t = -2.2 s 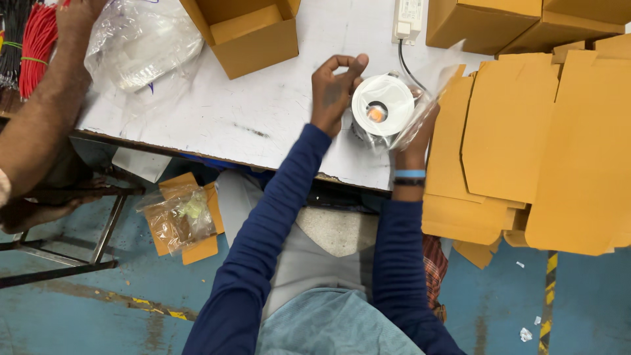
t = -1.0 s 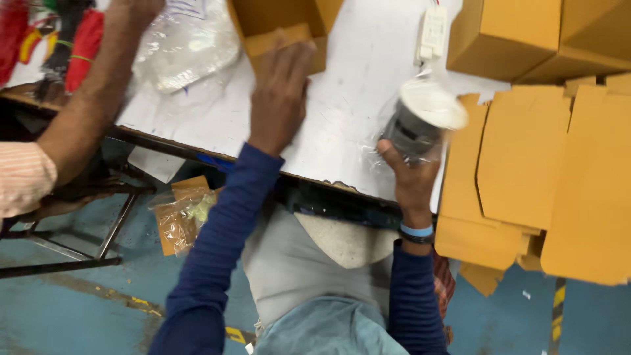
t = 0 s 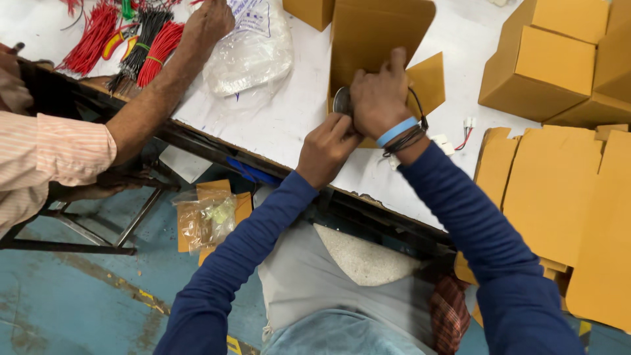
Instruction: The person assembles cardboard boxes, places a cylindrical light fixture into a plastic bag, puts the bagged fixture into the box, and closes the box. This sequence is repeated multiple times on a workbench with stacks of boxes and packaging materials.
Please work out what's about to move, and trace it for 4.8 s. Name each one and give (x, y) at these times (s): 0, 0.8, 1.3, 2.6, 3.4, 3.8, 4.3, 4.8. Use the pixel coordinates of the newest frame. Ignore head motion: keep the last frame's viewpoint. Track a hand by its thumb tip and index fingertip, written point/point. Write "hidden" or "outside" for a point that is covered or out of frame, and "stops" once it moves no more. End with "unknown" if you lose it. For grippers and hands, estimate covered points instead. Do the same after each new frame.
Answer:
cylindrical light fixture in clear plastic bag: (344, 101) (382, 92) (364, 87) (373, 112) (367, 114) (365, 114) (361, 107) (355, 106)
white LED driver with wires: (434, 148) (434, 148) (434, 148) (533, 103) (357, 86) (352, 85) (360, 86) (346, 89)
brown cardboard box with lid: (377, 91) (384, 96) (371, 95) (372, 107) stops
left hand: (355, 137)/(359, 131) (353, 136)/(368, 124) (350, 135)/(364, 127) (399, 137)/(392, 114) (402, 147)/(382, 124) (404, 149)/(396, 132) (404, 147)/(386, 135) (407, 147)/(394, 123)
right hand: (365, 102)/(373, 83) (414, 74)/(415, 67) (397, 80)/(382, 61) (506, 126)/(591, 107) (373, 92)/(363, 80) (360, 87)/(367, 84) (391, 98)/(381, 94) (354, 92)/(345, 86)

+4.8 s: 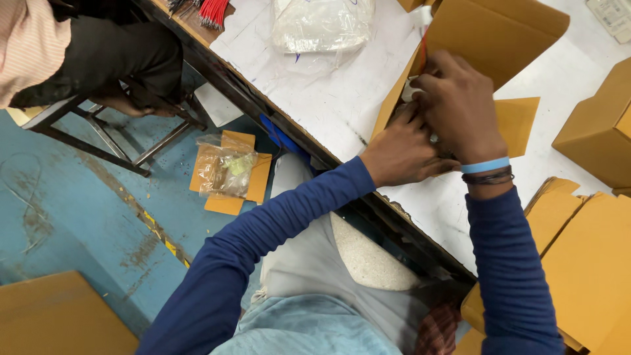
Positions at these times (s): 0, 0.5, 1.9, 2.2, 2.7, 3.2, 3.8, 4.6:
cylindrical light fixture in clear plastic bag: (414, 106) (419, 106) (391, 129) (415, 148) (416, 143) (439, 164) hidden hidden
white LED driver with wires: (414, 87) (415, 93) (422, 93) (426, 103) (433, 120) (445, 132) hidden hidden
brown cardboard box with lid: (434, 110) (437, 110) (429, 126) (426, 136) (433, 136) (432, 148) (434, 154) (429, 147)
left hand: (456, 170)/(450, 138) (454, 172)/(446, 152) (401, 71)/(399, 34) (432, 108)/(429, 76) (427, 89)/(429, 85) (424, 111)/(425, 87) (400, 196)/(408, 162) (401, 200)/(414, 156)
right hand: (421, 93)/(414, 83) (419, 72)/(435, 38) (394, 116)/(398, 104) (446, 110)/(444, 101) (439, 130)/(448, 95) (508, 167)/(529, 153) (471, 181)/(457, 170) (439, 186)/(463, 175)

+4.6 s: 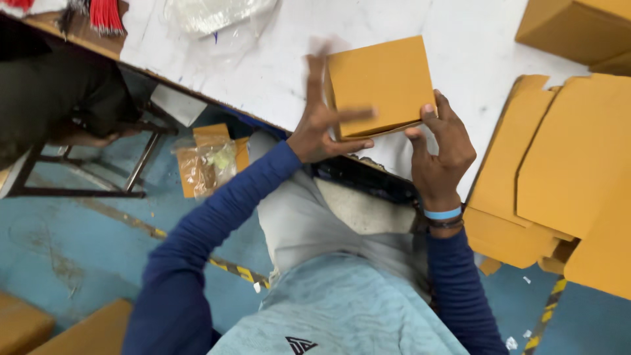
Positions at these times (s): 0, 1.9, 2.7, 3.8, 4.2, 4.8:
foldable brown cardboard box blank: (606, 237) (606, 237) (461, 235) (368, 238) (365, 248) (361, 249)
left hand: (371, 149)/(366, 103) (349, 85)/(350, 77) (438, 167)/(408, 87) (357, 238)/(357, 212) (348, 244)/(359, 221) (359, 247)/(357, 234)
right hand: (401, 125)/(423, 105) outside (492, 296)/(525, 250) (385, 243)/(381, 220) (383, 258)/(384, 233) (369, 242)/(384, 237)

